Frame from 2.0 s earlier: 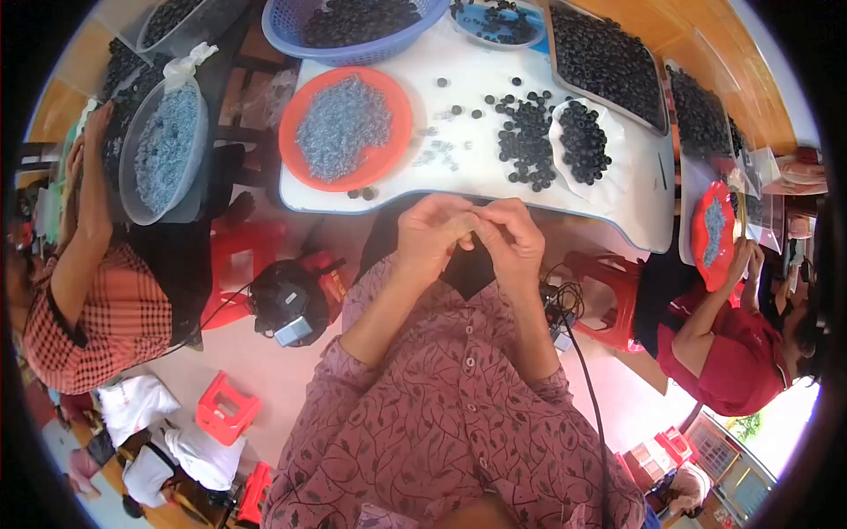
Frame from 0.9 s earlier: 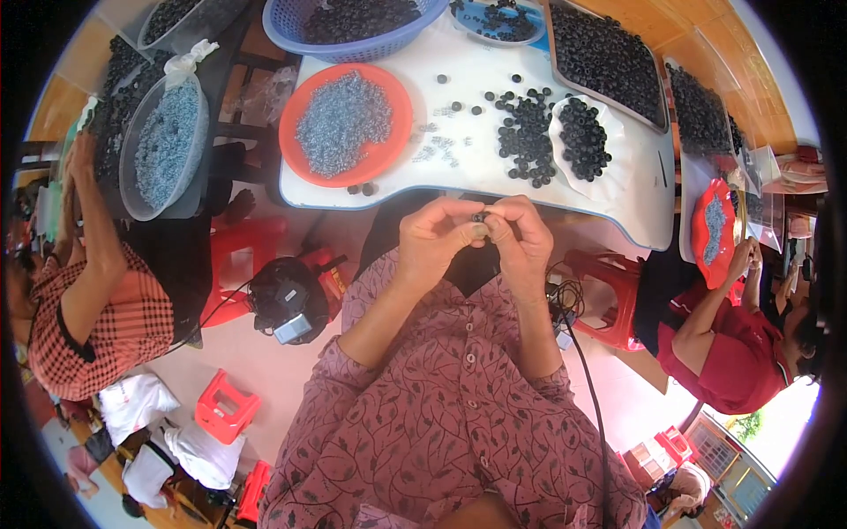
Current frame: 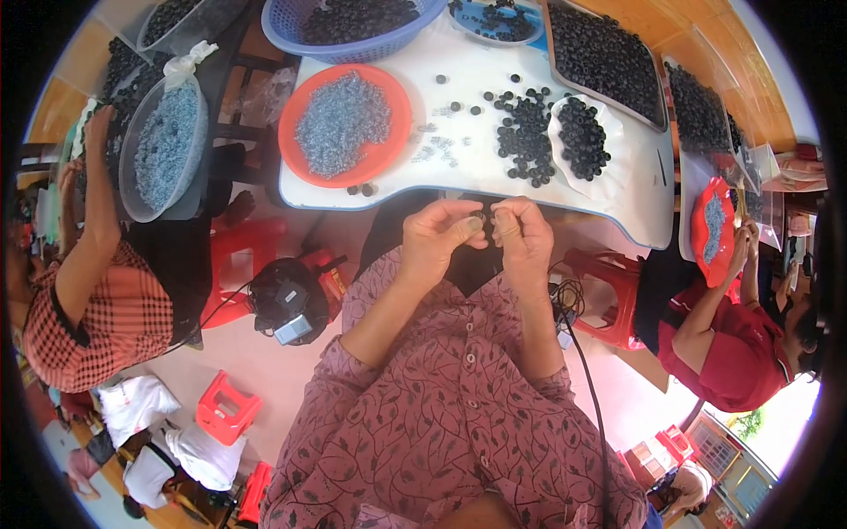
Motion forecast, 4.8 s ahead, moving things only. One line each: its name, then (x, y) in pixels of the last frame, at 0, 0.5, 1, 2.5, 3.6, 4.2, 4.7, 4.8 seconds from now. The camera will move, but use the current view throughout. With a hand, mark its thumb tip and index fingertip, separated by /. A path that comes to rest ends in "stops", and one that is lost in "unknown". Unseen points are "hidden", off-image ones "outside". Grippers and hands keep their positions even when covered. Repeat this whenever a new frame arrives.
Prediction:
left hand: (474, 223)/(477, 208) (465, 214)/(474, 196) (464, 211)/(476, 197) (469, 213)/(477, 205) (469, 213)/(478, 201) (468, 215)/(473, 206) (456, 212)/(463, 201) (456, 212)/(463, 202)
right hand: (498, 210)/(496, 212) (501, 213)/(496, 202) (491, 219)/(489, 208) (483, 221)/(487, 212) (491, 216)/(491, 210) (480, 223)/(481, 215) (488, 219)/(487, 208) (489, 219)/(487, 208)

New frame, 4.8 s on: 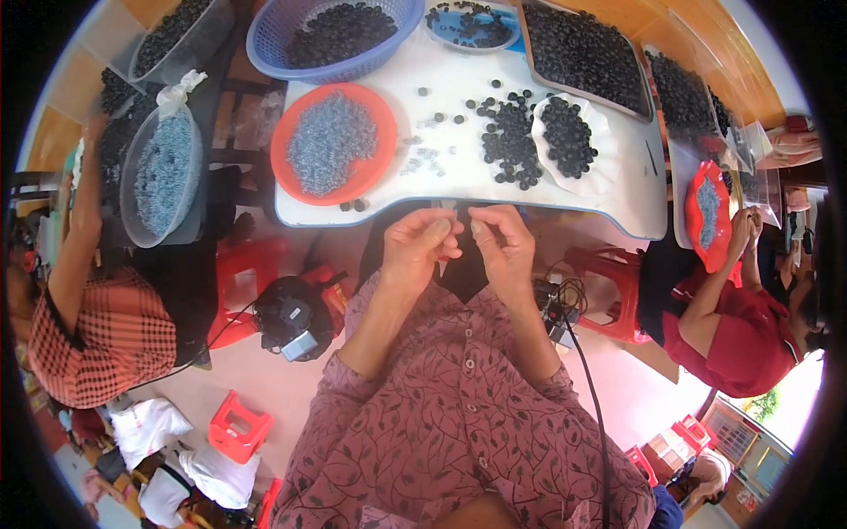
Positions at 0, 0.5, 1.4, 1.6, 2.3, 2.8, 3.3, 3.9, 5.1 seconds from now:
tiny clear plastic insert: hidden hidden hidden hidden hidden (464, 196) (473, 205) (473, 204) (510, 200)
left hand: (443, 221)/(450, 210) (372, 71)/(380, 77) (454, 161)/(440, 158) (457, 161)/(443, 158) (443, 162)/(441, 160) (455, 197)/(457, 199) (467, 211)/(468, 209) (467, 204)/(469, 215) (499, 189)/(488, 181)
right hand: (476, 225)/(474, 214) (468, 229)/(464, 221) (468, 227)/(465, 218) (468, 227)/(465, 218) (465, 225)/(463, 216) (478, 202)/(472, 190) (480, 210)/(476, 204) (480, 211)/(477, 206) (511, 207)/(510, 202)

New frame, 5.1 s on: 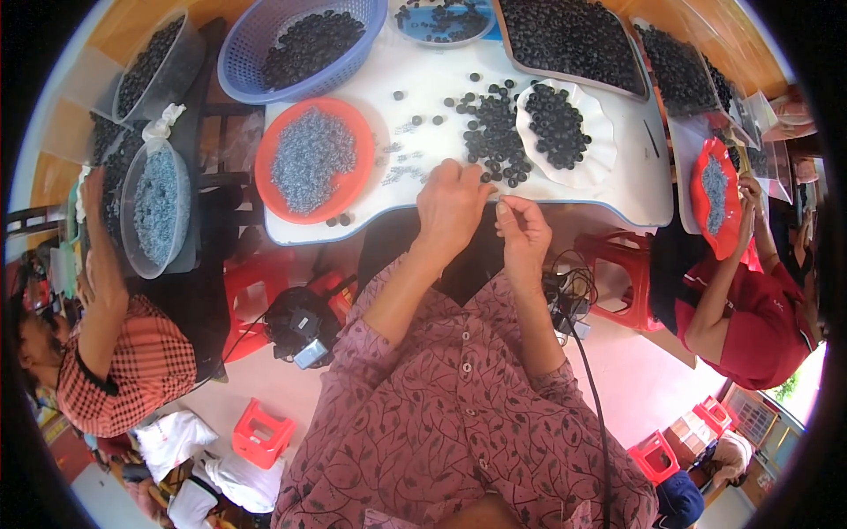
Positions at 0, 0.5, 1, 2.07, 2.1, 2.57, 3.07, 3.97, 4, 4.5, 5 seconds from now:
small black plastic cap: (486, 177) (475, 183) (448, 202) (448, 213) (448, 213) (447, 220) (451, 226) (449, 222) (449, 222) (446, 219) (442, 219)
small black plastic cap: hidden hidden hidden hidden hidden hidden hidden (499, 171) (499, 171) (475, 192) (459, 213)
tiny clear plastic insert: (500, 198) (498, 199) (478, 205) (454, 210) (454, 210) (450, 219) hidden hidden hidden hidden hidden
left hand: (488, 188)/(475, 181) (475, 190)/(474, 176) (436, 200)/(450, 190) (438, 212)/(449, 201) (438, 213)/(449, 202) (442, 220)/(451, 210) (447, 226)/(457, 216) (440, 216)/(450, 209) (440, 216)/(450, 209) (436, 216)/(448, 207) (430, 215)/(446, 206)
right hand: (502, 206)/(501, 200) (502, 205)/(500, 199) (484, 212)/(482, 203) (465, 219)/(465, 213) (464, 219)/(464, 213) (459, 226)/(459, 222) (458, 230)/(460, 227) (495, 170)/(497, 160) (495, 170)/(497, 161) (480, 192)/(478, 186) (468, 214)/(468, 189)

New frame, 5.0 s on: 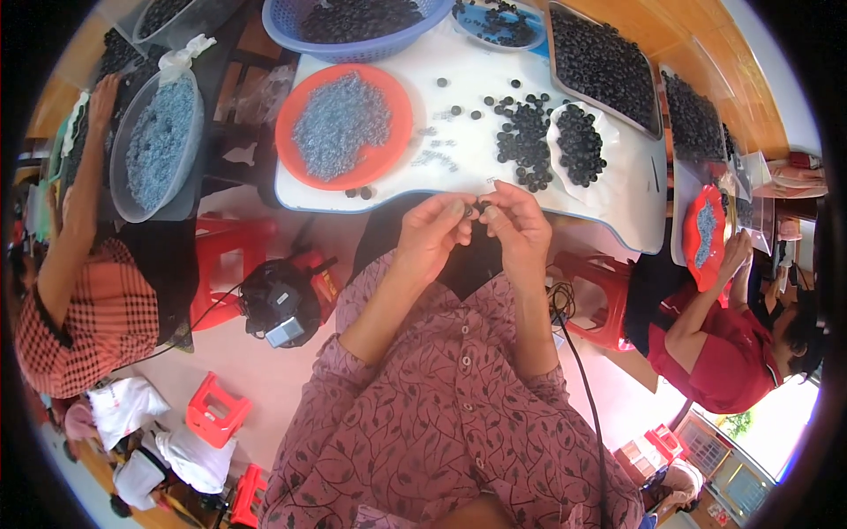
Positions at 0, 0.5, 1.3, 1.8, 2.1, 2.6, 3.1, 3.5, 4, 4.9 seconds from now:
left hand: (455, 203)/(470, 198) (455, 201)/(469, 196) (458, 206)/(468, 199) (454, 206)/(466, 199) (460, 209)/(467, 199) (461, 215)/(462, 201) (449, 211)/(466, 200) (446, 210)/(462, 201) (449, 207)/(462, 200) (477, 222)/(481, 204)
right hand: (492, 209)/(495, 185) (485, 215)/(497, 187) (482, 216)/(486, 192) (482, 216)/(486, 191) (481, 216)/(490, 188) (476, 220)/(496, 184) (490, 216)/(506, 187) (487, 216)/(502, 189) (488, 214)/(501, 189) (491, 223)/(492, 212)

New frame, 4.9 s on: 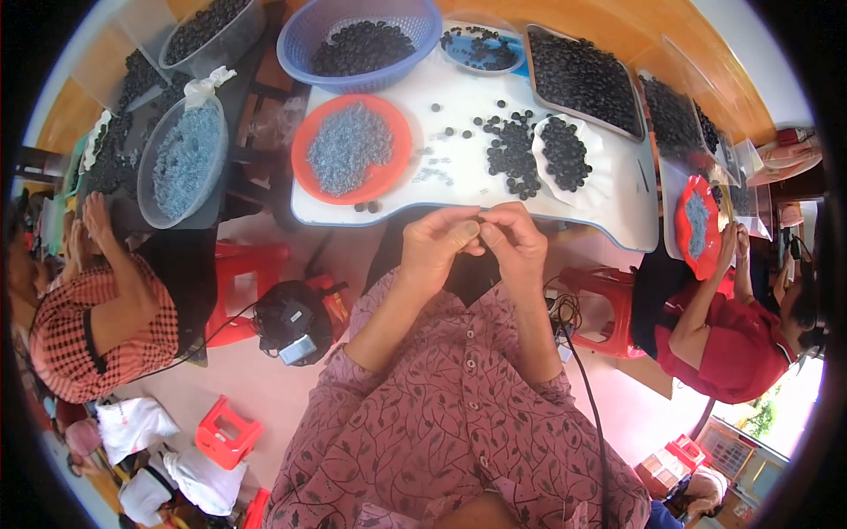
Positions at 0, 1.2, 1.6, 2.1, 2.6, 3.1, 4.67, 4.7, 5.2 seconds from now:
small black plastic cap: hidden (481, 231) (483, 227) hidden hidden hidden (466, 214) stops
small black plastic cap: hidden (486, 231) (488, 228) (482, 219) (477, 211) hidden (484, 209) stops
left hand: (472, 227)/(475, 212) (471, 232)/(480, 219) (472, 228)/(481, 217) (470, 222)/(477, 213) (457, 216)/(467, 208) (451, 207)/(462, 203) (458, 220)/(467, 203) stops

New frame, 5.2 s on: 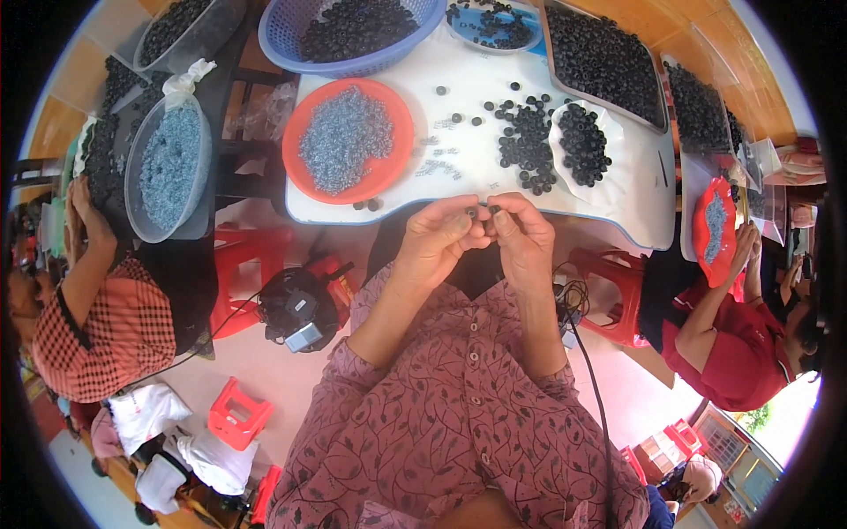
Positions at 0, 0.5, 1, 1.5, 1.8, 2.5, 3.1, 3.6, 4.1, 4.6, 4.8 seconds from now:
small black plastic cap: (494, 209) (497, 209) (492, 209) (490, 211) (489, 210) (491, 209) (489, 210) (479, 213) (475, 215) stops
left hand: (462, 220)/(472, 197) (452, 218)/(466, 197) (445, 221)/(461, 203) (448, 222)/(464, 204) (439, 216)/(456, 199) (445, 222)/(465, 202) (441, 210)/(453, 203) (447, 208)/(460, 199) (451, 211)/(463, 203) stops
right hand: (499, 213)/(491, 202) (501, 215)/(496, 201) (495, 216)/(490, 202) (494, 217)/(489, 203) (493, 217)/(488, 203) (500, 213)/(490, 200) (496, 215)/(489, 203) (484, 218)/(482, 205) stops

